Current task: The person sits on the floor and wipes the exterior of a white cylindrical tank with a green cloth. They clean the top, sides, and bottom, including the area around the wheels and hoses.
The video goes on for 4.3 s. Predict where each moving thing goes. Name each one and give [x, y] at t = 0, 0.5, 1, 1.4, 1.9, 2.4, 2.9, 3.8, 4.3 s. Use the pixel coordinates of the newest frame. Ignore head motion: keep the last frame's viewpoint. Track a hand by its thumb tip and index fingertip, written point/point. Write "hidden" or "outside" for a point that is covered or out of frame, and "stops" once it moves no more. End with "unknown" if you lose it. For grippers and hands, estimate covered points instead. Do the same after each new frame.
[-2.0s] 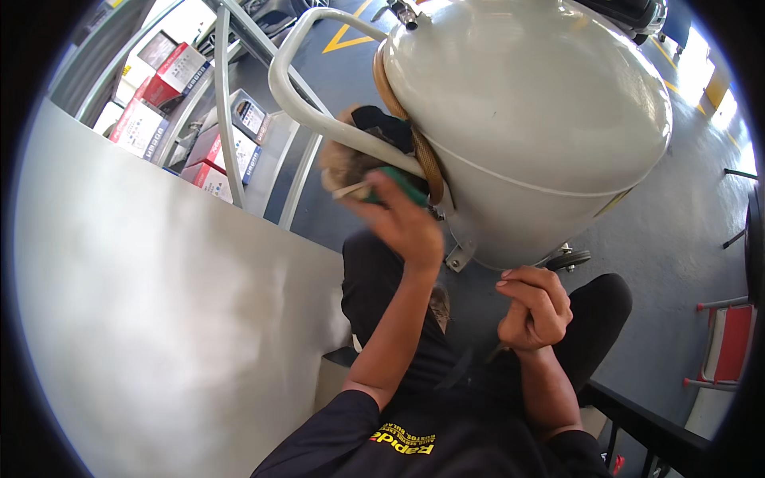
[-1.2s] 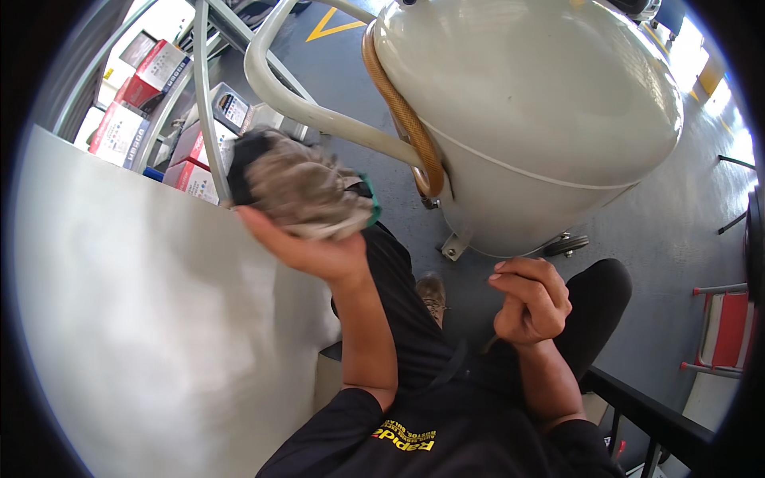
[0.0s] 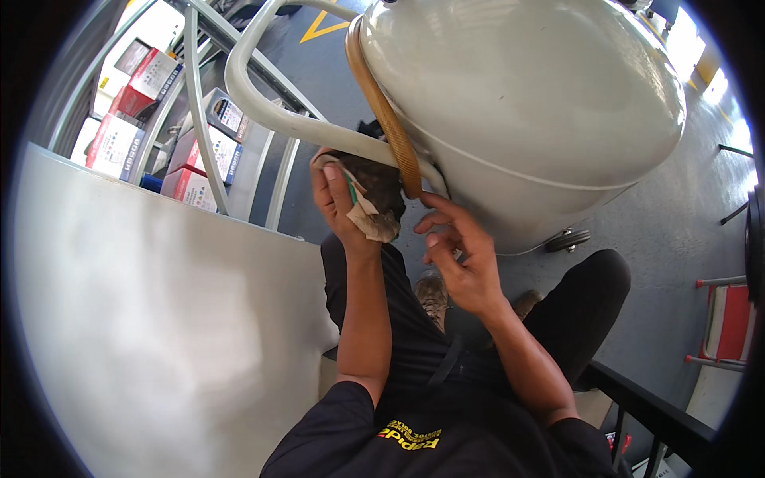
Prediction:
green, black and beige cleaning cloth: [371, 191] [375, 219] [426, 213] [388, 148] [385, 141] [381, 141] [379, 145] [380, 149] [404, 169]
orange braided hose: [385, 117] [366, 121] [380, 111] [335, 112] [302, 96] [298, 97] [301, 95] [285, 99] [344, 122]
left hand: [319, 171]/[333, 141] [359, 235]/[339, 192] [442, 236]/[421, 199] [399, 127]/[379, 127] [359, 117]/[379, 131] [351, 122]/[367, 129] [330, 130]/[357, 130] [339, 121]/[350, 119] [405, 153]/[413, 147]
right hand: [432, 240]/[428, 194] [415, 249]/[398, 192] [458, 237]/[442, 188] [470, 258]/[456, 234] [464, 275]/[441, 255] [451, 279]/[428, 260] [440, 281]/[421, 265] [423, 292]/[402, 279] [425, 299]/[403, 283]

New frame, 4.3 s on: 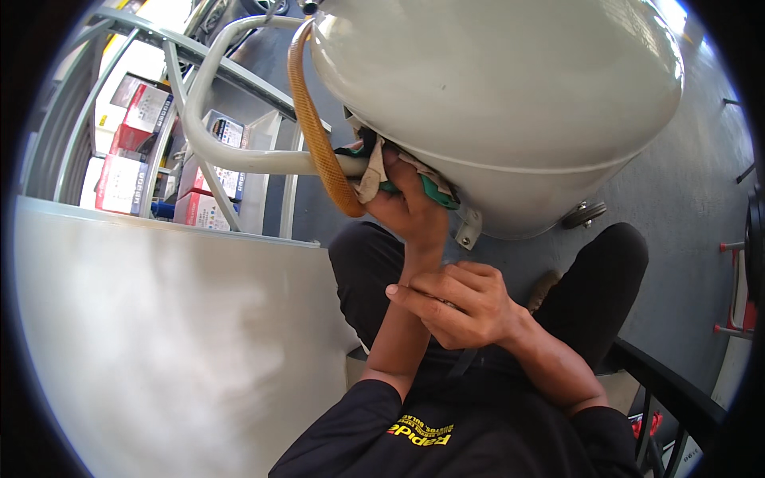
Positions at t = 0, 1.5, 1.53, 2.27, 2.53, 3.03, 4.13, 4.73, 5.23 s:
green, black and beige cleaning cloth: [388, 170] [398, 184] [400, 183] [401, 181] [325, 174] [436, 209] [560, 260] [508, 219] [531, 185]
orange braided hose: [313, 131] [313, 131] [313, 131] [302, 133] [232, 131] [339, 142] [359, 132] [364, 130] [406, 110]
left hand: [385, 154]/[396, 145] [386, 163]/[384, 151] [381, 159]/[380, 147] [365, 163]/[338, 151] [303, 164]/[267, 152] [422, 194]/[415, 178] [396, 208]/[356, 213] [373, 209]/[328, 209] [395, 210]/[347, 175]
right hand: [427, 299]/[397, 287] [428, 310]/[408, 302] [428, 306]/[408, 298] [431, 298]/[411, 289] [436, 300]/[417, 291] [430, 301]/[408, 289] [509, 284]/[580, 249] [465, 224]/[456, 201] [465, 200]/[442, 177]

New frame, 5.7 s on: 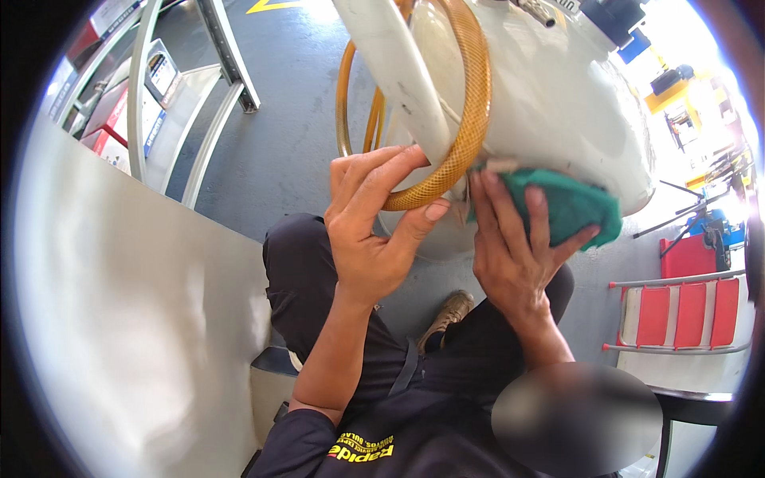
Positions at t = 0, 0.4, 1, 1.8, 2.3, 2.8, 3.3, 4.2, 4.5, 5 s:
green, black and beige cleaning cloth: [550, 206] [538, 221] [538, 220] [557, 170] [559, 182] [572, 193] [550, 204] [544, 207] [573, 221] [621, 209]
orange braided hose: [476, 108] [469, 104] [467, 110] [457, 113] [451, 117] [469, 121] [461, 116] [381, 89] [347, 68] [341, 50]
left hand: [449, 204]/[418, 151] [448, 202]/[414, 150] [448, 204]/[410, 154] [450, 202]/[409, 153] [447, 204]/[406, 160] [452, 210]/[416, 161] [449, 205]/[414, 158] [406, 190]/[372, 150] [369, 186]/[335, 141] [338, 176]/[338, 144]
right hand: [480, 217]/[472, 186] [485, 225]/[469, 199] [487, 226]/[469, 196] [484, 196]/[463, 157] [499, 202]/[477, 163] [517, 214]/[499, 172] [489, 219]/[468, 193] [449, 197]/[464, 173] [508, 221]/[545, 201] [598, 220]/[624, 193]

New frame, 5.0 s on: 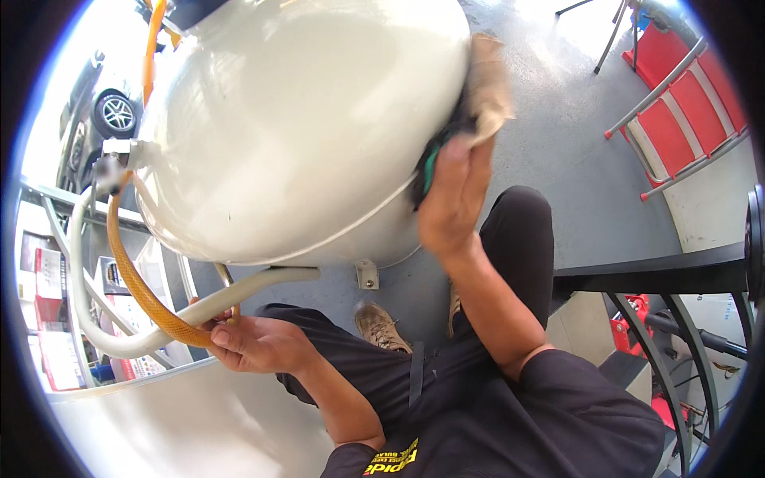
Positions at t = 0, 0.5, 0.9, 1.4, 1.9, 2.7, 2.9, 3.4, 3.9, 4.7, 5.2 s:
green, black and beige cleaning cloth: [464, 119] [473, 111] [458, 132] [414, 125] [351, 54] [217, 146] [249, 15] [196, 173] [191, 158] [299, 25] outside
orange braided hose: [137, 287] [133, 286] [171, 265] stops
white wheeled tank with handle: [311, 137] [311, 137] [311, 137] [311, 137] [311, 137] [311, 137] [294, 128] [263, 159] [261, 171] [289, 140] [297, 130]
left hand: [205, 337]/[200, 306] [205, 340]/[203, 309] [259, 332]/[196, 363] [350, 285]/[317, 260] [336, 297]/[296, 274] [340, 298]/[321, 276] [343, 295]/[322, 265] [326, 313]/[314, 286] [321, 324]/[316, 301] [289, 336]/[286, 319] [303, 324]/[307, 305]
right hand: [434, 171]/[456, 93] [461, 144]/[460, 80] [449, 167]/[456, 108] [392, 149]/[385, 77] [332, 62]/[336, 21] [204, 185]/[186, 105] [187, 38]/outside [161, 167]/[163, 104] [170, 160]/[153, 114] [253, 42]/outside outside

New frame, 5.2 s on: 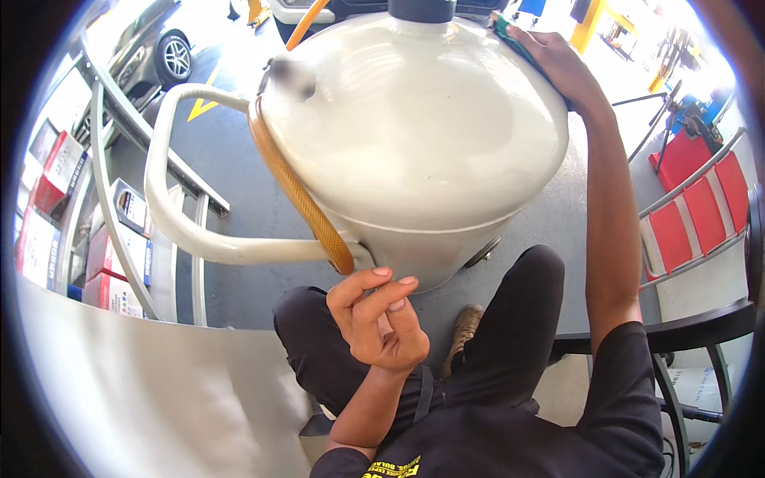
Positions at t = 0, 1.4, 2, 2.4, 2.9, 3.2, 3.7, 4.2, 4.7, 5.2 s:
green, black and beige cleaning cloth: [512, 38] [545, 112] [515, 149] [466, 249] [518, 165] [511, 89] [486, 37] [492, 48] [490, 52] [472, 116]
white wheeled tank with handle: [412, 143] [436, 129] stops
left hand: [389, 300]/[399, 284] [421, 147]/[415, 88] [409, 150]/[406, 87] [408, 152]/[405, 83] [404, 154]/[397, 88] [408, 158]/[402, 93] [415, 165]/[409, 98] [422, 161]/[411, 99] [411, 162]/[404, 100] [437, 205]/[389, 76]
right hand: [490, 45]/[490, 39] [551, 119]/[536, 87] [545, 138]/[528, 102] [419, 271]/[426, 240] [499, 191]/[507, 130] [525, 106]/[506, 68] [493, 54]/[475, 28] [502, 64]/[485, 32] [501, 67]/[485, 38] [446, 129]/[458, 93]

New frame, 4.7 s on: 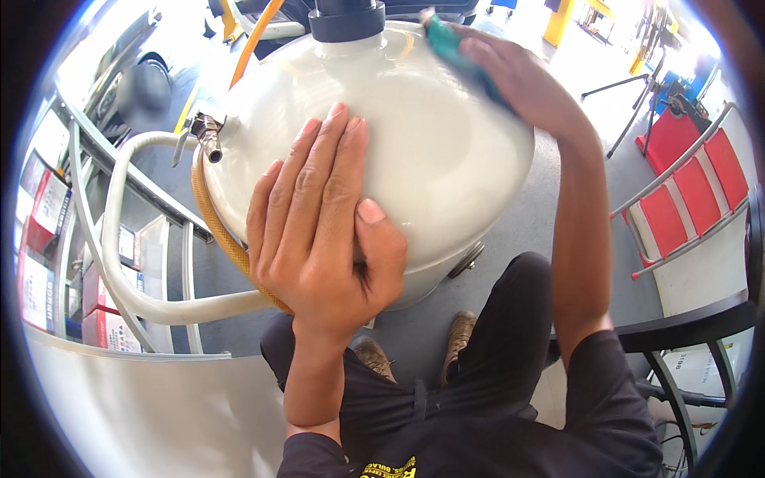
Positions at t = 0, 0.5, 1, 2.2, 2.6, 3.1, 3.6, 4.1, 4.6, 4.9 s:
green, black and beige cleaning cloth: [454, 54] [428, 138] [373, 148] [180, 314] [250, 347] [259, 248] [422, 166] [447, 129] [508, 106] [474, 85]
white wheeled tank with handle: [382, 161] [382, 161] [382, 161] [390, 173] [403, 159] [454, 144] [493, 126] [524, 117] [540, 126] [540, 125]
left hand: [360, 201]/[350, 128] [375, 266]/[314, 114] [320, 124]/[335, 93] [130, 351]/[133, 306] [148, 348]/[229, 301] [141, 232]/[200, 206] [503, 211]/[478, 166] [500, 165]/[492, 123] [509, 82]/[501, 29] [472, 86]/[499, 53]
right hand: [467, 70]/[449, 38] [394, 160]/[411, 112] [553, 165]/[543, 139] [588, 207]/[534, 181] [436, 360]/[416, 343] [343, 348]/[350, 306] [475, 302]/[514, 246] [555, 267]/[573, 206] [527, 246]/[565, 207] [525, 240]/[564, 201]

